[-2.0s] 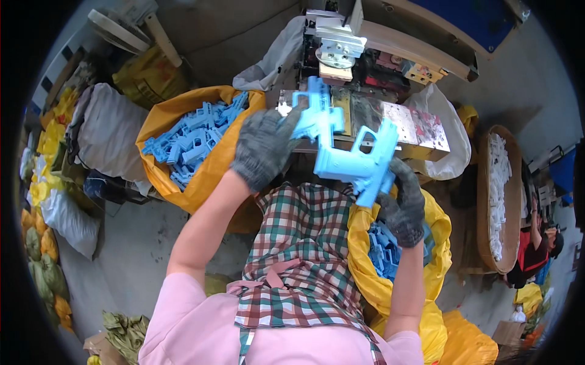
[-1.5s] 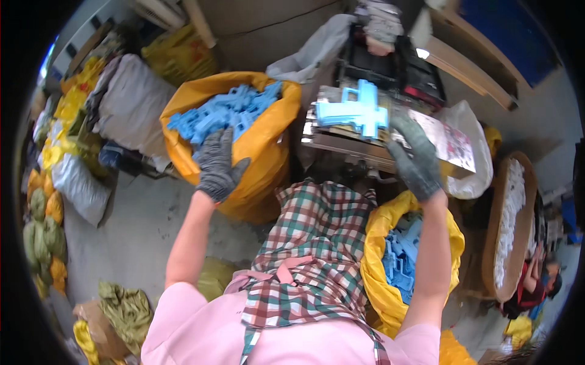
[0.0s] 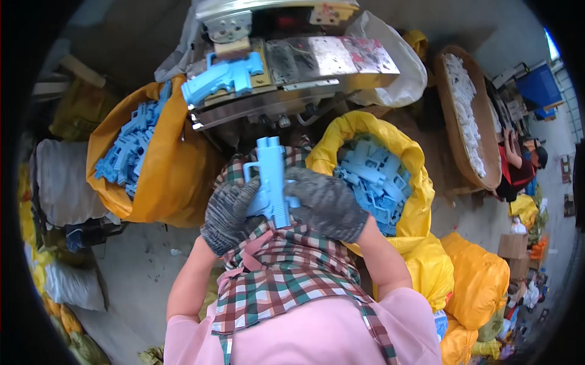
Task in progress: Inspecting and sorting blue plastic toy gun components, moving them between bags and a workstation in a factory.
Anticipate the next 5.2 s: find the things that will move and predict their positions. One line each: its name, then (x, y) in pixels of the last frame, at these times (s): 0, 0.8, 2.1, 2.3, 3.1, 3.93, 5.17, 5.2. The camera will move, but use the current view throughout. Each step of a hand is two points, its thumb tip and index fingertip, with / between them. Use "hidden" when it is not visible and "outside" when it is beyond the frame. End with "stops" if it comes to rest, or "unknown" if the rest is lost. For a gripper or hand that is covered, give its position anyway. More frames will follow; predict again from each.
blue plastic toy gun: (226, 77) (144, 116) hidden hidden hidden hidden hidden hidden
blue plastic toy gun: (271, 184) (239, 83) (224, 73) (224, 73) (232, 71) hidden hidden hidden
blue plastic toy gun: hidden hidden (371, 169) (314, 195) (307, 139) (222, 75) stops
left hand: (256, 217)/(257, 183) (146, 148)/(123, 129) (261, 209)/(261, 176) (283, 211)/(282, 181) (221, 92)/(205, 63) (160, 178)/(145, 160) (261, 200)/(261, 169) (259, 197)/(260, 168)
right hand: (292, 210)/(285, 191) (270, 99)/(263, 74) (388, 174)/(392, 155) (334, 192)/(338, 162) (332, 174)/(345, 149) (290, 93)/(286, 80) (290, 213)/(287, 196) (288, 212)/(287, 195)

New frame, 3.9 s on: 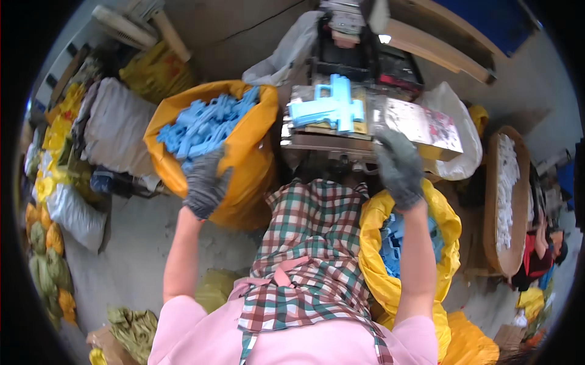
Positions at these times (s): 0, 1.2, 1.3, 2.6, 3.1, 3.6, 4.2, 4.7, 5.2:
blue plastic toy gun: hidden (337, 219) (337, 216) (331, 108) (331, 108) (331, 108) (331, 108) (341, 105) hidden
blue plastic toy gun: hidden hidden hidden hidden hidden (408, 231) (341, 213) (378, 206) (334, 111)
left hand: (231, 170)/(223, 148) (317, 227)/(329, 201) (317, 224)/(329, 199) (256, 192)/(258, 174) (290, 220)/(295, 205) (306, 232)/(315, 206) (319, 218)/(326, 191) (326, 123)/(318, 91) (198, 153)/(180, 123)
right hand: (379, 147)/(379, 135) (342, 247)/(346, 232) (341, 245)/(346, 231) (387, 180)/(387, 170) (401, 235)/(412, 218) (419, 248)/(424, 227) (343, 242)/(349, 223) (383, 239)/(400, 213) (357, 125)/(354, 102)

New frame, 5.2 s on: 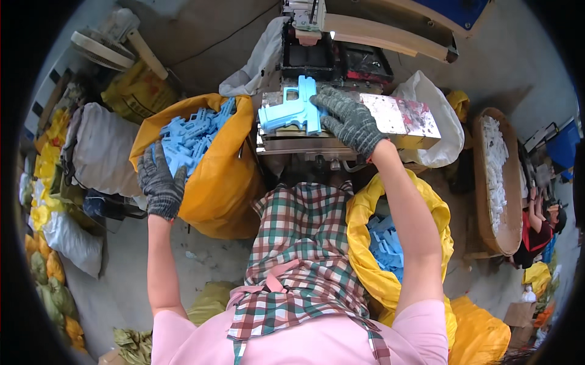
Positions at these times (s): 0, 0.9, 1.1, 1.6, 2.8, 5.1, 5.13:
blue plastic toy gun: hidden (366, 214) (320, 211) (311, 238) (296, 110) hidden hidden
left hand: (178, 169)/(157, 142) (314, 253)/(321, 227) (300, 222)/(312, 226) (293, 249)/(311, 233) (200, 189)/(183, 159) (182, 164)/(161, 139) (184, 168)/(164, 142)
right hand: (322, 120)/(316, 99) (384, 243)/(388, 225) (300, 265)/(294, 246) (333, 260)/(329, 244) (326, 116)/(317, 97) (322, 115)/(315, 93) (320, 113)/(313, 92)

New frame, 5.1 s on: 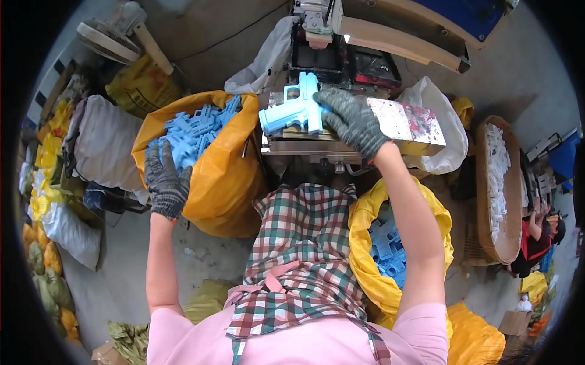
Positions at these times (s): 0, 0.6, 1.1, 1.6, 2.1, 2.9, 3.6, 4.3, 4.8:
blue plastic toy gun: (298, 108) (303, 113) (302, 113) (302, 113) (302, 113) (192, 133) hidden hidden hidden
blue plastic toy gun: hidden hidden hidden (389, 218) (344, 200) (302, 113) stops
blue plastic toy gun: hidden hidden hidden hidden hidden hidden hidden (375, 232) (364, 208)
left hand: (187, 168)/(167, 141) (249, 201)/(242, 170) (262, 222)/(264, 200) (301, 242)/(306, 213) (320, 217)/(324, 184) (193, 154)/(169, 128) (253, 206)/(256, 190) (309, 236)/(314, 213) (286, 176)/(281, 154)
right hand: (327, 119)/(321, 97) (332, 125)/(328, 102) (379, 223)/(381, 218) (394, 227)/(392, 215) (358, 228)/(362, 208) (333, 129)/(330, 108) (402, 229)/(403, 217) (380, 254)/(391, 234) (369, 239)/(382, 224)

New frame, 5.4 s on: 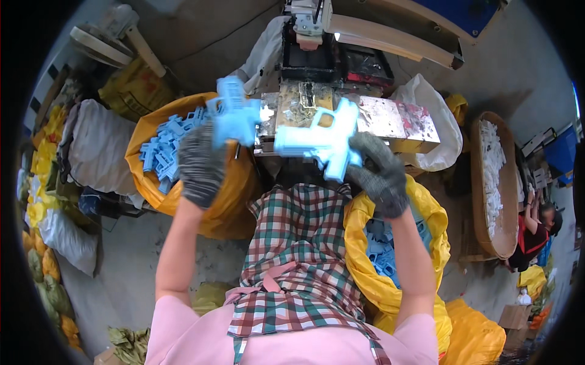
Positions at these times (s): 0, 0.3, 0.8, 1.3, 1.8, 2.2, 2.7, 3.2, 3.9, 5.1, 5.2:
blue plastic toy gun: (326, 141) (298, 111) (297, 116) (297, 116) (297, 116) (306, 108) (174, 131) hidden hidden hidden hidden
blue plastic toy gun: hidden hidden hidden (372, 219) (307, 242) (347, 196) (297, 112) (284, 108) (284, 108) (313, 105) (307, 110)
blue plastic toy gun: hidden hidden hidden hidden hidden hidden hidden hidden (402, 206) (346, 197) (343, 180)
left hand: (225, 147)/(212, 119) (185, 170)/(170, 143) (274, 225)/(275, 211) (308, 249)/(311, 231) (309, 223)/(310, 218) (296, 125)/(290, 95) (173, 154)/(159, 138) (188, 150)/(185, 137) (172, 158)/(171, 149) (288, 120)/(292, 95) (278, 128)/(281, 103)
right hand: (345, 172)/(351, 142) (325, 121)/(322, 101) (394, 243)/(399, 216) (390, 227)/(400, 207) (334, 259)/(330, 247) (358, 228)/(371, 198) (327, 123)/(319, 101) (400, 242)/(400, 229) (415, 228)/(423, 214) (359, 226)/(373, 199) (355, 208)/(371, 177)

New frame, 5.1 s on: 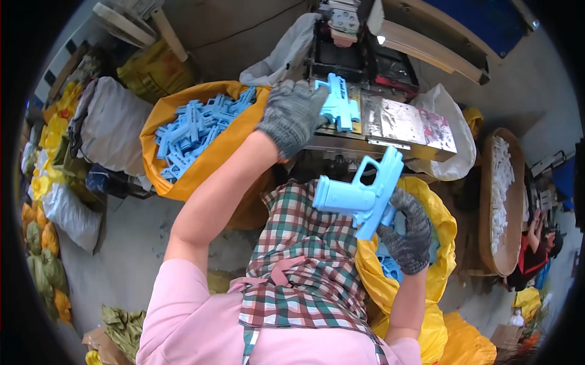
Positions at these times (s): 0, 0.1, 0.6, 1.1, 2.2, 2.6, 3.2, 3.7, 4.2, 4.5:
blue plastic toy gun: (367, 195) (365, 178) (340, 119) (322, 107) (322, 107) (322, 107) (332, 105) (213, 109) hidden hidden
blue plastic toy gun: hidden hidden hidden hidden hidden (364, 245) (393, 172) (325, 105) (330, 106) (330, 106)
left hand: (315, 115)/(321, 91) (305, 121)/(310, 97) (211, 157)/(199, 128) (256, 203)/(258, 181) (318, 247)/(326, 229) (365, 259)/(379, 236) (331, 124)/(319, 85) (211, 127)/(193, 101) (284, 197)/(286, 182) (322, 241)/(330, 219)
right hand: (376, 225)/(392, 199) (374, 207)/(392, 178) (357, 144)/(358, 117) (395, 179)/(397, 160) (407, 260)/(406, 249) (390, 259)/(382, 248) (401, 205)/(417, 183) (353, 123)/(351, 102) (389, 267)/(390, 252) (417, 250)/(423, 238)

